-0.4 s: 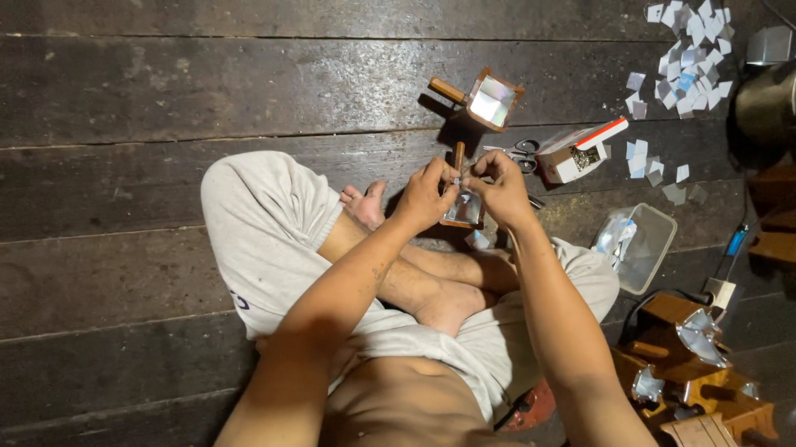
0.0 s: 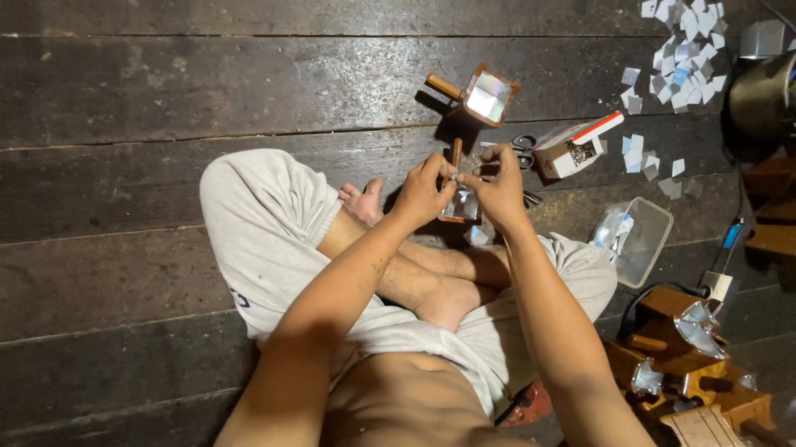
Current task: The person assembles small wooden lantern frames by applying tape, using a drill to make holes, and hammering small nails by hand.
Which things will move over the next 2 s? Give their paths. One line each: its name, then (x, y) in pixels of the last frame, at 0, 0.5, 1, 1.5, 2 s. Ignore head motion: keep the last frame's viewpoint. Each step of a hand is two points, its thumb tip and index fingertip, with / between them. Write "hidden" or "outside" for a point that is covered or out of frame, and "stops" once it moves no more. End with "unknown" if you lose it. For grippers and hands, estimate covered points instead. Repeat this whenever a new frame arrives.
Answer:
claw hammer with red and black handle: (530, 201) (519, 208) (480, 205) (484, 198) (501, 216)
right hand: (464, 175)/(487, 158) (516, 222)/(521, 221) (472, 232)/(486, 203) (474, 230)/(488, 206) (482, 233)/(505, 207)

